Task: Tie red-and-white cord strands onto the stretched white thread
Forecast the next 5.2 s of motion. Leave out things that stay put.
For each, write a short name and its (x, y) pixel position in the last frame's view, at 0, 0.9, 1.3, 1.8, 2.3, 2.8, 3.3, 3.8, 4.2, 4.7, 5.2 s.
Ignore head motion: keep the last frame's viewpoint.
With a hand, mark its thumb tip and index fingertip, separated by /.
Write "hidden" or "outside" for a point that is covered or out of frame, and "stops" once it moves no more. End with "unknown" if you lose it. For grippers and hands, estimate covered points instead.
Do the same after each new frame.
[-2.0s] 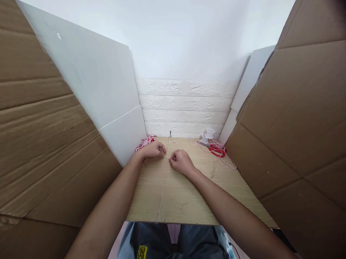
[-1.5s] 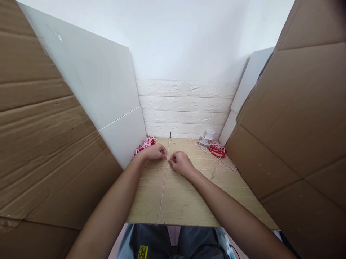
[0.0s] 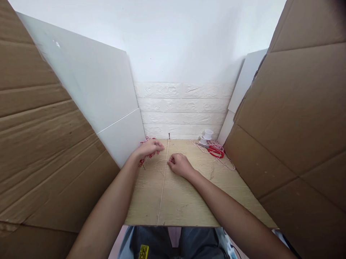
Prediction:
left hand: (166, 149)/(163, 150) (167, 161)/(163, 162) (166, 158)/(162, 159) (157, 139)/(156, 140) (149, 132)/(148, 134) (141, 129)/(139, 138) (157, 143)/(150, 149) (163, 158)/(162, 156) (164, 157)/(160, 157) (168, 153)/(161, 156) (168, 149)/(160, 155)
right hand: (169, 162)/(170, 164) (169, 162)/(171, 164) (169, 162)/(170, 164) (170, 162)/(170, 164) (170, 162)/(170, 164) (170, 162)/(170, 163) (170, 162)/(171, 163) (174, 162)/(172, 158) (179, 158)/(180, 156) (175, 158)/(173, 155) (177, 155)/(176, 154)

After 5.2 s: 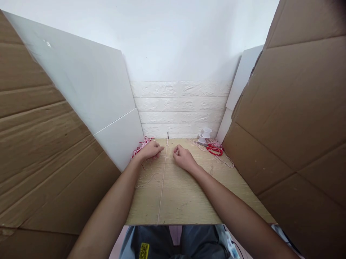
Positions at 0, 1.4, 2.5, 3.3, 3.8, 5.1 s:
left hand: (166, 148)/(159, 155) (165, 156)/(164, 158) (164, 156)/(162, 159) stops
right hand: (176, 154)/(174, 153) (170, 158)/(171, 157) (169, 157)/(169, 158) (172, 157)/(172, 158) (173, 156)/(172, 158) (169, 153)/(169, 154)

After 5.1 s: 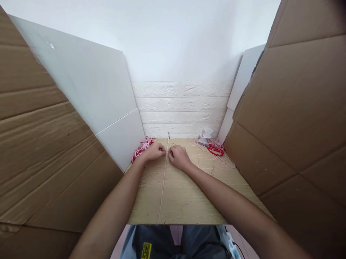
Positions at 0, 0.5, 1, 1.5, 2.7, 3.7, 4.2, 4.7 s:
thin pale cord strand: (167, 153) (167, 152) (167, 151) (167, 149) stops
left hand: (164, 153)/(166, 155) (163, 152)/(162, 154) (165, 151)/(166, 153) (163, 148)/(163, 151) stops
right hand: (170, 153)/(170, 154) (173, 153)/(173, 154) (171, 152)/(171, 153) (174, 151)/(173, 152) (173, 148)/(172, 150) (171, 147)/(171, 148) stops

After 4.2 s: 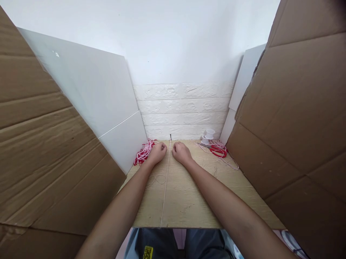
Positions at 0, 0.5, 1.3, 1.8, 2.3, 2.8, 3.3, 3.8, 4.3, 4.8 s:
left hand: (165, 148)/(166, 150) (165, 148)/(165, 150) (165, 146)/(166, 149) (168, 150)/(167, 150) (170, 147)/(170, 146) (170, 147)/(172, 143) (172, 150)/(173, 150) (169, 149)/(168, 153) (168, 149)/(164, 154) (168, 149)/(164, 153)
right hand: (175, 148)/(174, 149) (175, 148)/(175, 148) (177, 148)/(174, 146) (176, 149)/(173, 146) (171, 151)/(168, 145) (169, 151)/(167, 144) (170, 151)/(171, 145) (173, 151)/(172, 146) (174, 150)/(173, 145) (181, 149)/(177, 144)

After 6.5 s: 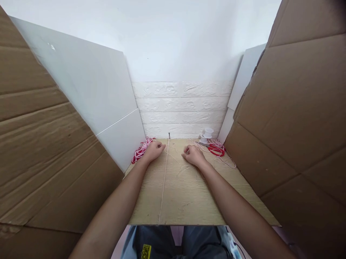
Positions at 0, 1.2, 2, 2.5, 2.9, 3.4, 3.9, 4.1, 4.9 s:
thin pale cord strand: (175, 151) (180, 150) (175, 147) (175, 147) (176, 145) (176, 146) (169, 149) (168, 149) (175, 149)
left hand: (165, 145)/(160, 151) (180, 149)/(186, 149) (168, 140)/(175, 144) (165, 138)/(173, 143) (160, 137)/(167, 141) (158, 146)/(163, 146) (166, 148)/(171, 149) (167, 150)/(172, 149) (169, 157)/(167, 159)
right hand: (184, 155)/(186, 154) (185, 147)/(185, 145) (180, 148)/(179, 137) (176, 147)/(177, 146) (187, 143)/(187, 142) (192, 142)/(191, 141) (170, 153)/(171, 140) (171, 152)/(170, 147) (186, 145)/(183, 140)

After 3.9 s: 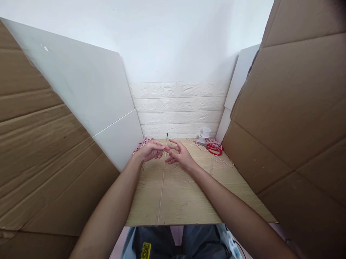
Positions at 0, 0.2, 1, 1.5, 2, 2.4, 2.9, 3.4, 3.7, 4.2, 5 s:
thin pale cord strand: (167, 150) (166, 150) (173, 149) (169, 153) (167, 154) (167, 154) (167, 156) stops
left hand: (164, 149)/(169, 149) (165, 150)/(170, 149) (167, 157)/(165, 160) (167, 157)/(165, 160) (166, 156)/(164, 158) (165, 150)/(162, 153) (165, 152)/(164, 153) (166, 152)/(164, 154) (166, 152)/(164, 154) (165, 153)/(162, 155) (164, 156)/(163, 156)
right hand: (168, 154)/(169, 140) (169, 152)/(168, 147) (184, 145)/(181, 141) (175, 154)/(170, 148) (169, 155)/(168, 157) (173, 158)/(172, 159) (172, 162)/(172, 164) (173, 162)/(175, 163) (172, 161)/(173, 163) stops

